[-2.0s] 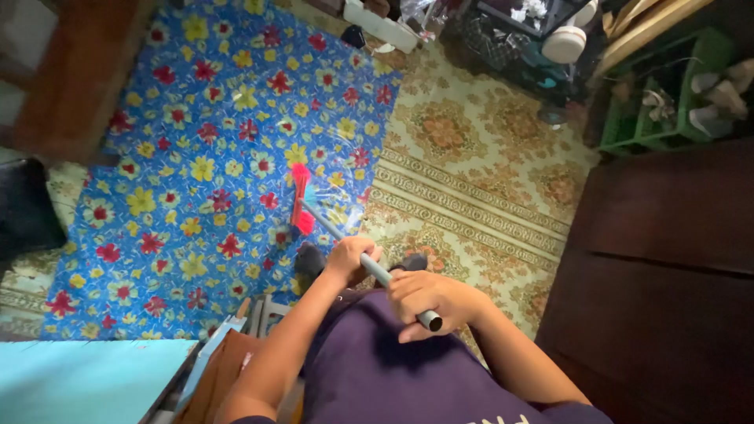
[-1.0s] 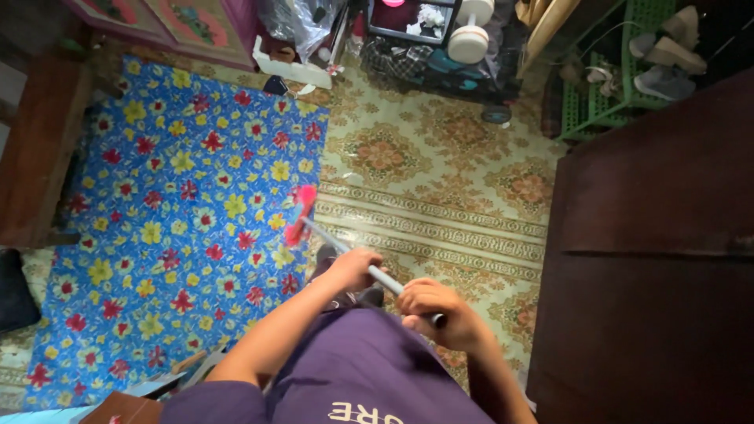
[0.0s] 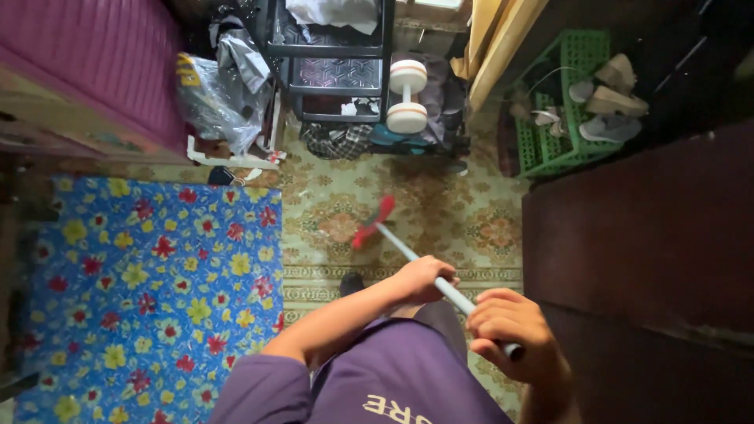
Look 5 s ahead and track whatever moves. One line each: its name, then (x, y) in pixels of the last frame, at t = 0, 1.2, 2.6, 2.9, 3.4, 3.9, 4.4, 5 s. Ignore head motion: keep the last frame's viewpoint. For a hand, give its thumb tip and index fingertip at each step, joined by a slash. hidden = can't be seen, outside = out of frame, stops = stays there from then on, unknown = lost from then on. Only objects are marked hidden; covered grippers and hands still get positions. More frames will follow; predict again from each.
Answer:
broom with red head and gray handle: (406, 251) (519, 136) (493, 157) (489, 203) (500, 179) (537, 141) (495, 286) (502, 347)
left hand: (457, 287)/(443, 287) (529, 161)/(527, 156) (485, 174)/(467, 174) (491, 204)/(472, 205) (509, 209)/(488, 201) (535, 148)/(524, 163) (492, 221)/(489, 234) (500, 274)/(498, 277)
right hand: (466, 344)/(484, 339) (625, 149)/(629, 126) (560, 92)/(556, 98) (537, 143)/(532, 147) (596, 138)/(582, 142) (741, 129)/(708, 112) (604, 176)/(603, 171) (615, 274)/(611, 260)

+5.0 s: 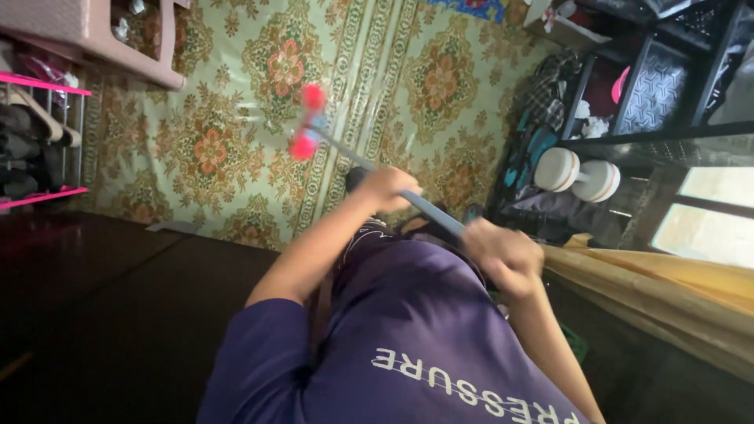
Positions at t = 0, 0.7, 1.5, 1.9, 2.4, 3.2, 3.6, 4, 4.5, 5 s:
broom with red head and gray handle: (359, 161) (547, 111) (473, 23) outside outside outside outside outside outside outside
left hand: (415, 197)/(408, 197) (567, 179)/(545, 173) (491, 91)/(473, 91) (623, 97)/(602, 87) outside outside outside outside outside outside
right hand: (481, 265)/(487, 270) (673, 280)/(670, 259) (623, 97)/(608, 101) (713, 69)/(741, 69) outside outside outside outside outside outside

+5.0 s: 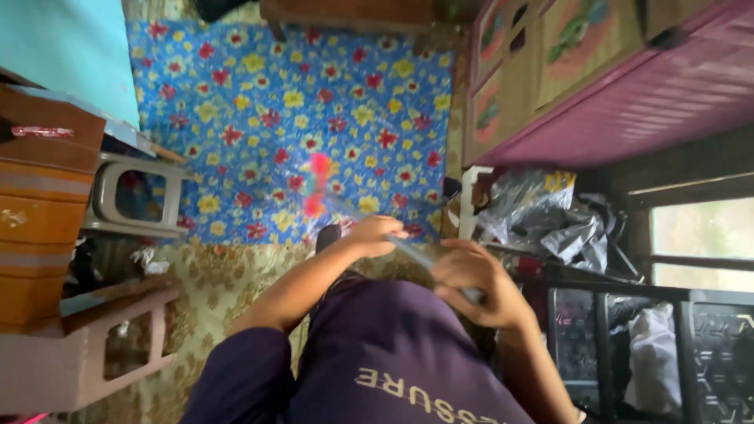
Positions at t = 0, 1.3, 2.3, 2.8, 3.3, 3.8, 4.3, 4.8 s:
broom with red head and gray handle: (351, 212) (257, 186) (182, 121) (151, 158) (224, 133) (272, 218) (316, 163) (366, 186)
left hand: (405, 238)/(395, 239) (304, 242)/(306, 233) (215, 184)/(218, 183) (166, 247)/(171, 246) (231, 190)/(233, 189) (262, 289)/(262, 281) (303, 213)/(305, 210) (329, 256)/(326, 246)
right hand: (436, 293)/(442, 287) (345, 291)/(337, 293) (126, 195)/(129, 202) outside (124, 190)/(123, 199) (115, 308)/(120, 319) (248, 237)/(249, 248) (281, 190)/(273, 206)

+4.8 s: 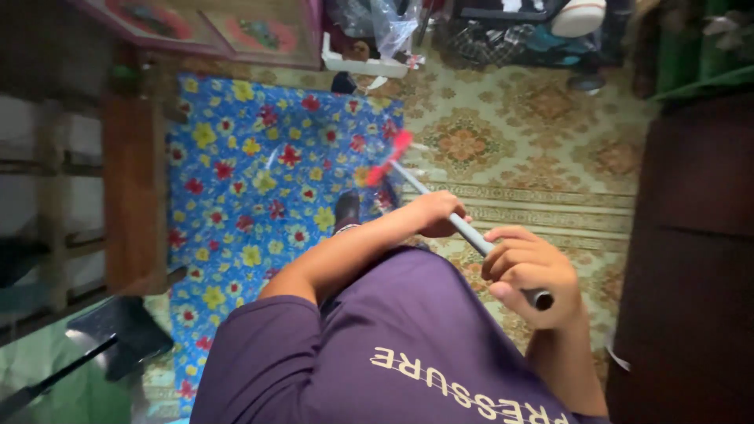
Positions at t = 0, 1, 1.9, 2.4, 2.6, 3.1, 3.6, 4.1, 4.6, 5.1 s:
broom with red head and gray handle: (418, 186) (261, 164) (284, 354) (246, 201) (232, 242) (222, 345) (255, 324) outside (302, 336) (340, 402)
left hand: (468, 222)/(455, 225) (315, 198)/(305, 199) (271, 368)/(277, 356) (257, 251)/(253, 244) (227, 316)/(225, 297) (198, 374)/(203, 363) (247, 343)/(252, 342) outside (277, 350)/(284, 345) outside/(298, 416)
right hand: (490, 281)/(505, 289) (283, 261)/(302, 261) outside (166, 327)/(168, 328) (104, 420)/(110, 418) outside outside outside outside outside

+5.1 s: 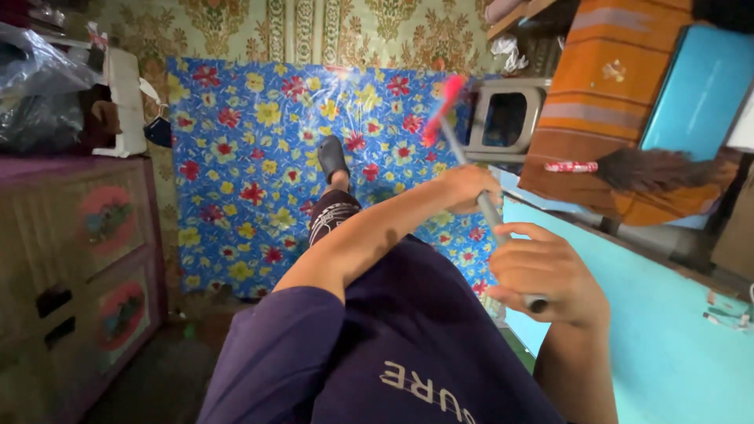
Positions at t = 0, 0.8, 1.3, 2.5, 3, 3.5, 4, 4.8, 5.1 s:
broom with red head and gray handle: (459, 155) (293, 67) (434, 63) outside outside outside outside outside outside
left hand: (498, 205)/(484, 201) (376, 118)/(386, 120) (484, 134)/(478, 131) (553, 95)/(534, 91) (317, 24)/(309, 30) outside outside outside outside
right hand: (486, 297)/(510, 287) (458, 140)/(457, 145) (479, 153)/(499, 151) (644, 29)/(653, 49) (376, 3)/(374, 1) outside outside outside outside

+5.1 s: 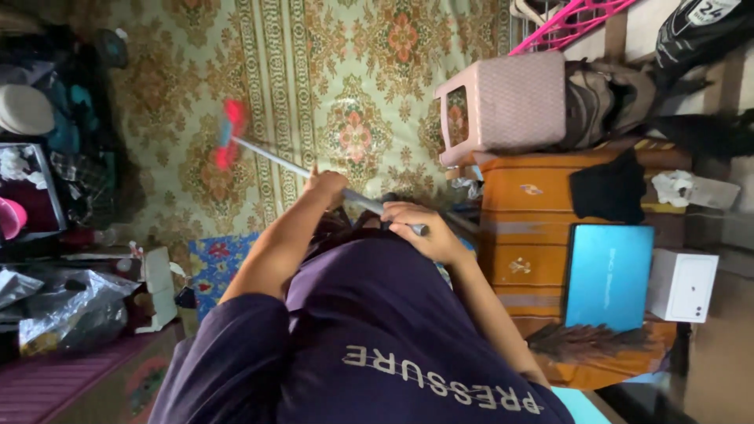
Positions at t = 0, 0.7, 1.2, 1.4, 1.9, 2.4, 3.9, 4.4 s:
broom with red head and gray handle: (297, 170) (360, 79) (228, 47) outside outside outside outside outside
left hand: (340, 197)/(345, 195) (421, 136)/(429, 131) (299, 94)/(303, 90) (355, 63)/(366, 58) (402, 52)/(409, 44) outside outside outside
right hand: (397, 225)/(394, 224) (378, 133)/(392, 137) (316, 71)/(312, 67) outside outside outside outside outside

